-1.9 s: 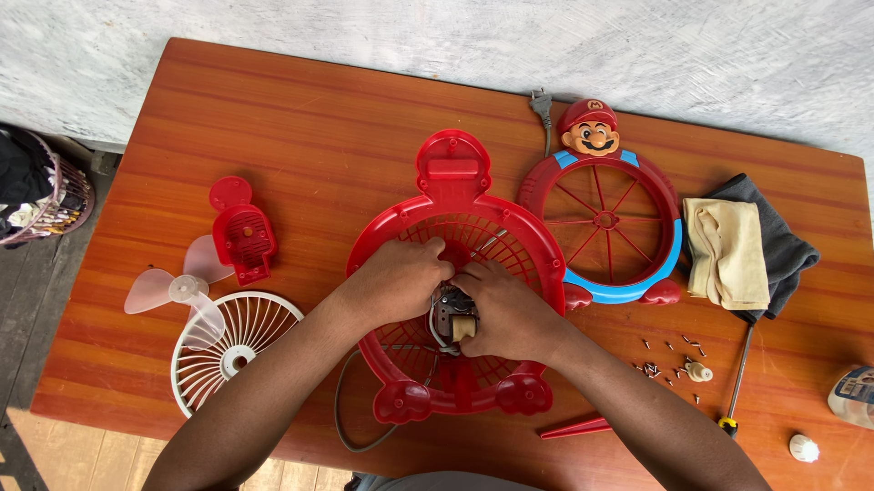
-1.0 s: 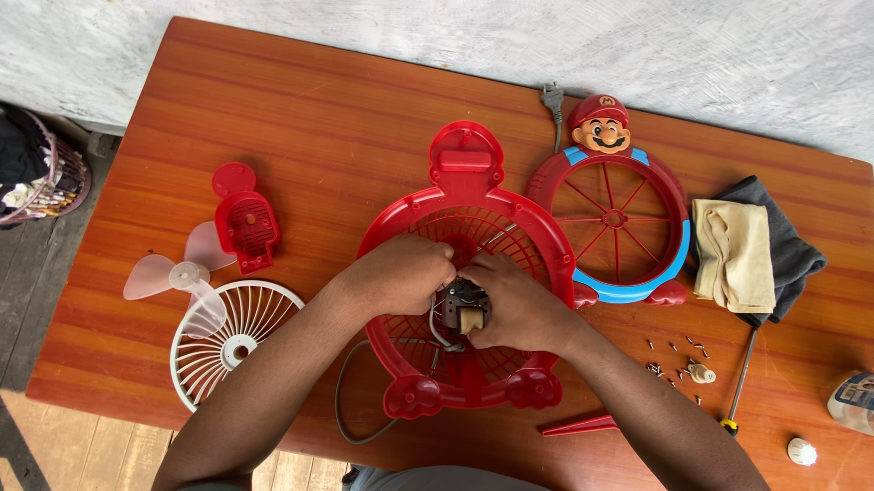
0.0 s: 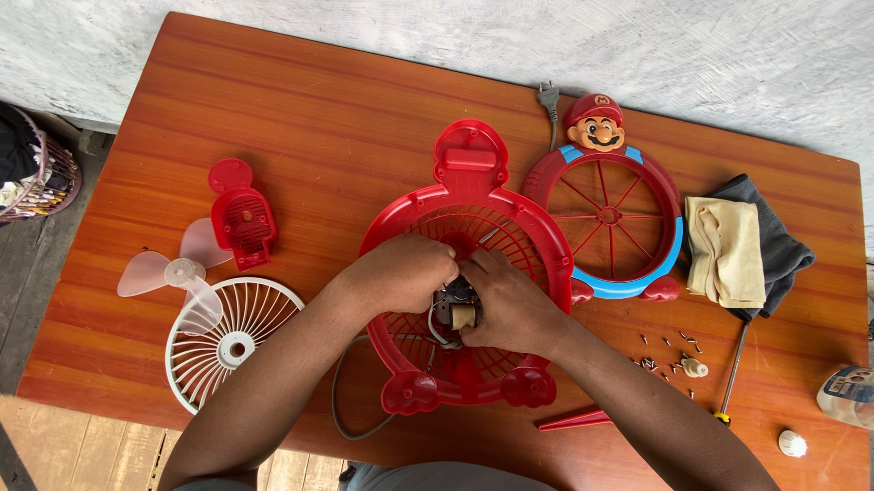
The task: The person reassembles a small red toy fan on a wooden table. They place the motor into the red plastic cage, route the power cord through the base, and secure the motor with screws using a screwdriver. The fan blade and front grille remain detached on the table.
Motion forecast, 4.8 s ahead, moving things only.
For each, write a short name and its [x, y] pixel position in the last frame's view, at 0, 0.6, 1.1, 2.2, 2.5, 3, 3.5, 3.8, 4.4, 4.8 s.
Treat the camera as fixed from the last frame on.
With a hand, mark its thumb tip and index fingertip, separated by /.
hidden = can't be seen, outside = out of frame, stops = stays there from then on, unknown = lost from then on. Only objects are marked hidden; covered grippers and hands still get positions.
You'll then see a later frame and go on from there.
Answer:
red plastic fan cage: [466, 289] [465, 288] [466, 289] [467, 289] [467, 289] [467, 289] [467, 289] [473, 294] [487, 343] [485, 337]
small metal fan motor: [459, 306] [459, 306] [460, 306] [461, 308] [462, 307] [469, 304] [469, 304] [472, 307] [478, 351] [475, 346]
small black wired switch: hidden hidden hidden [449, 268] [456, 267] [457, 264] [463, 260] [466, 262] [471, 303] [467, 300]
left hand: [423, 287]/[430, 290] [428, 287]/[432, 287] [436, 270]/[440, 268] [433, 259]/[444, 247] [442, 262]/[450, 257] [439, 256]/[449, 246] [422, 257]/[409, 222] [393, 288]/[366, 246] [404, 335]/[377, 276] [400, 328]/[383, 262]
right hand: [470, 335]/[461, 280] [469, 333]/[457, 281] [471, 333]/[457, 283] [473, 335]/[458, 283] [488, 323]/[460, 282] [503, 301]/[474, 278] [506, 255]/[506, 226] [547, 274]/[545, 234] [487, 301]/[484, 303] [480, 307]/[472, 282]

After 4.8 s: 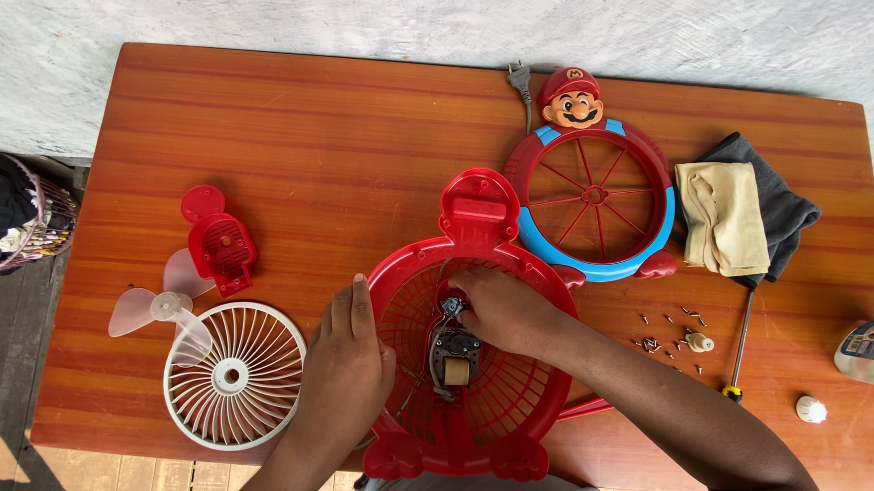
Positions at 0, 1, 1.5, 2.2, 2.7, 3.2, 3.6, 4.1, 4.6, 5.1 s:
red plastic fan cage: [467, 346] [464, 344] [464, 339] [461, 333] [465, 336] [472, 341] [479, 327] [477, 325] [474, 327] [463, 335]
small metal fan motor: [456, 357] [459, 354] [454, 351] [456, 347] [454, 348] [461, 354] [461, 338] [458, 336] [455, 338] [454, 345]
small black wired switch: [451, 306] [453, 302] [452, 300] [449, 299] [453, 296] [460, 301] [474, 285] [468, 285] [467, 287] [449, 293]
gray power cord: [328, 445] [328, 445] [328, 445] [339, 372] [330, 380] [329, 400] [320, 381] [323, 383] [333, 372] [439, 380]
left hand: [381, 343]/[354, 279] [426, 373]/[432, 349] [420, 343]/[423, 316] [432, 351]/[432, 349] [416, 348]/[421, 312] [303, 339]/[298, 326] [406, 396]/[402, 358] [407, 393]/[407, 378] [366, 374]/[366, 364] [413, 386]/[423, 375]
right hand: [466, 311]/[455, 286] [469, 307]/[452, 293] [477, 309]/[452, 285] [505, 362]/[511, 350] [507, 388]/[545, 386] [501, 379]/[519, 371] [513, 370]/[540, 380] [506, 364]/[547, 384] [503, 369]/[542, 385] [496, 381]/[537, 379]

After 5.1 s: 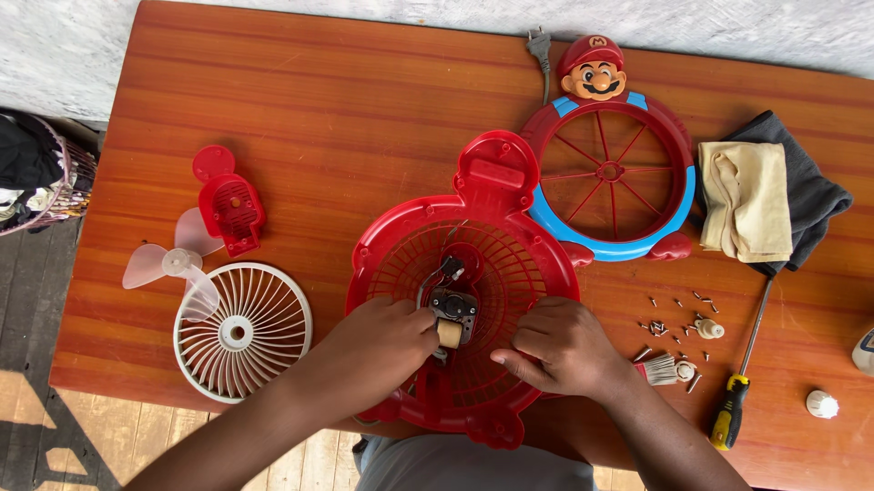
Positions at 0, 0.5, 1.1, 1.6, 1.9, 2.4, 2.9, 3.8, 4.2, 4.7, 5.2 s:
red plastic fan cage: [462, 310] [462, 307] [466, 308] [465, 305] [467, 306] [468, 306] [486, 305] [495, 311] [499, 321] [503, 317] [499, 300]
small metal fan motor: [452, 319] [453, 318] [455, 318] [453, 316] [451, 316] [450, 316] [468, 314] [480, 317] [483, 322] [488, 325] [505, 326]
small black wired switch: [451, 267] [448, 266] [451, 266] [460, 266] [458, 263] [459, 265] [479, 266] [488, 265] [504, 276] [504, 272] [503, 268]
gray power cord: [437, 353] [435, 350] [437, 351] [365, 419] [363, 420] [348, 425] [333, 357] stops
left hand: [410, 357]/[421, 347] [430, 360]/[418, 319] [425, 356]/[402, 337] [417, 344]/[406, 317] [419, 346]/[408, 318] [418, 313]/[419, 307] [367, 298]/[426, 291] [398, 362]/[435, 289] [417, 393]/[436, 290] [421, 391]/[439, 291] [407, 356]/[432, 286]
right hand: [493, 357]/[535, 357] [495, 351]/[538, 354] [499, 348]/[537, 353] [478, 362]/[480, 287] [458, 362]/[466, 291] [455, 353]/[457, 285] [468, 352]/[477, 283] [469, 353]/[493, 286] [475, 349]/[495, 289] [483, 353]/[508, 293] [495, 355]/[522, 292]

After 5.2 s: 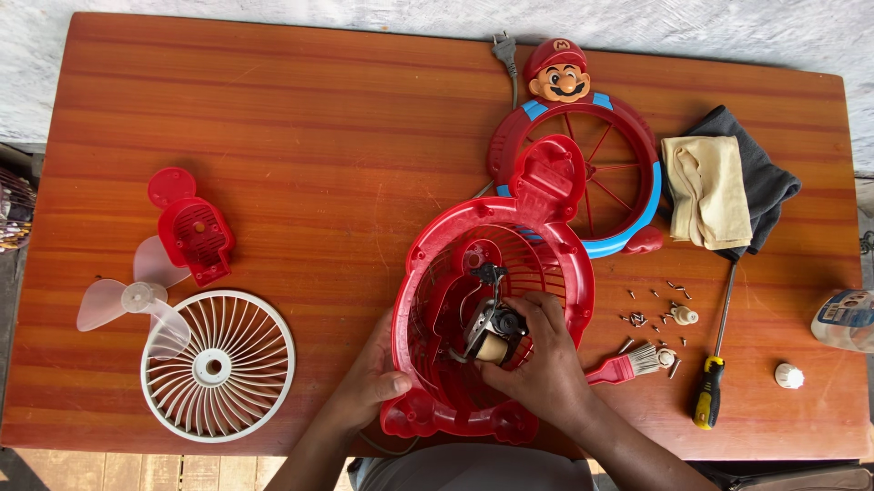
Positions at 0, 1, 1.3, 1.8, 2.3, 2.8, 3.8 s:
red plastic fan cage: [489, 308] [493, 289] [490, 290] [484, 288] [489, 294] [490, 295] [485, 306]
small metal fan motor: [496, 333] [507, 315] [501, 323] [484, 315] [478, 309] [473, 298] [474, 316]
small black wired switch: [489, 274] hidden hidden [474, 259] [489, 250] [478, 245] [466, 254]
gray power cord: [385, 450] [367, 429] [362, 423] [361, 420] [375, 397] stops
left hand: [403, 379]/[419, 298] [444, 286]/[447, 281] [449, 271]/[461, 268] [466, 264]/[473, 263] [479, 272]/[479, 257] [401, 321]/[406, 247] [409, 356]/[406, 288]
right hand: [488, 363]/[510, 297] [512, 354]/[512, 276] [505, 359]/[502, 280] [485, 352]/[497, 281] [475, 348]/[485, 276] [474, 333]/[481, 268] [482, 348]/[479, 279]

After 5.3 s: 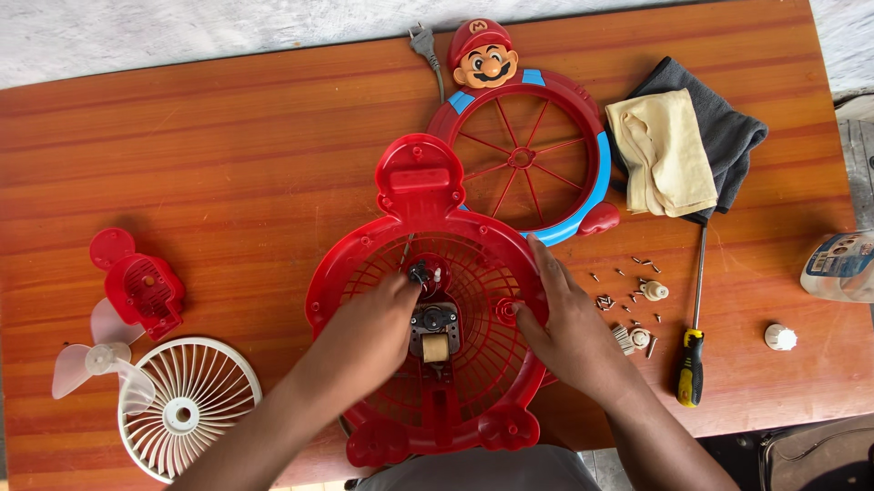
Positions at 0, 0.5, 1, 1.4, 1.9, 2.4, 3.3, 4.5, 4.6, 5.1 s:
small black wired switch: [419, 273] [427, 274] [422, 280] [421, 276] [428, 279] [427, 281] [425, 282] [434, 278] stops
left hand: [396, 322]/[405, 302] [407, 273]/[413, 270] [399, 276]/[412, 268] [404, 270]/[409, 271] [405, 271]/[413, 266] [410, 271]/[416, 271] [398, 284]/[402, 278] [417, 276]/[412, 278] [417, 276]/[412, 278] [421, 278]/[419, 279]
right hand: [519, 306]/[538, 233] [515, 297]/[515, 236] [454, 282]/[431, 276] [437, 285]/[441, 287] [442, 270]/[443, 277] [447, 275]/[448, 277] [502, 293]/[497, 267] [508, 296]/[499, 268] stops

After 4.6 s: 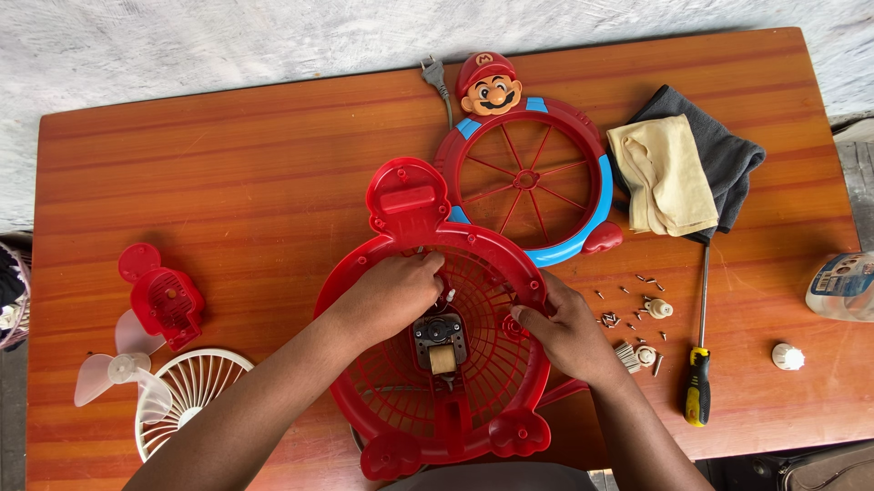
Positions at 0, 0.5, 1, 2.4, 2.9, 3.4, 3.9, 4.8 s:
red plastic fan cage: [434, 337] [437, 336] [437, 335] [463, 364] [459, 365] [464, 363] [473, 367] [477, 367]
small metal fan motor: [440, 344] [440, 344] [440, 344] [460, 370] [458, 371] [461, 369] [468, 373] [468, 371]
small black wired switch: [441, 292] [445, 288] hidden [437, 317] [435, 319] [435, 319] [439, 322] [444, 320]
left hand: [424, 289]/[420, 291] [428, 291]/[427, 292] [433, 292]/[427, 293] [390, 381]/[385, 313] [329, 342]/[403, 311] [374, 316]/[421, 298] [376, 308]/[414, 306] [440, 303]/[443, 280]
right hand: [514, 311]/[508, 281] [517, 310]/[510, 277] [517, 310]/[511, 278] [440, 325]/[437, 301] [438, 329]/[436, 312] [440, 327]/[437, 306] [445, 330]/[438, 307] [450, 330]/[443, 305]

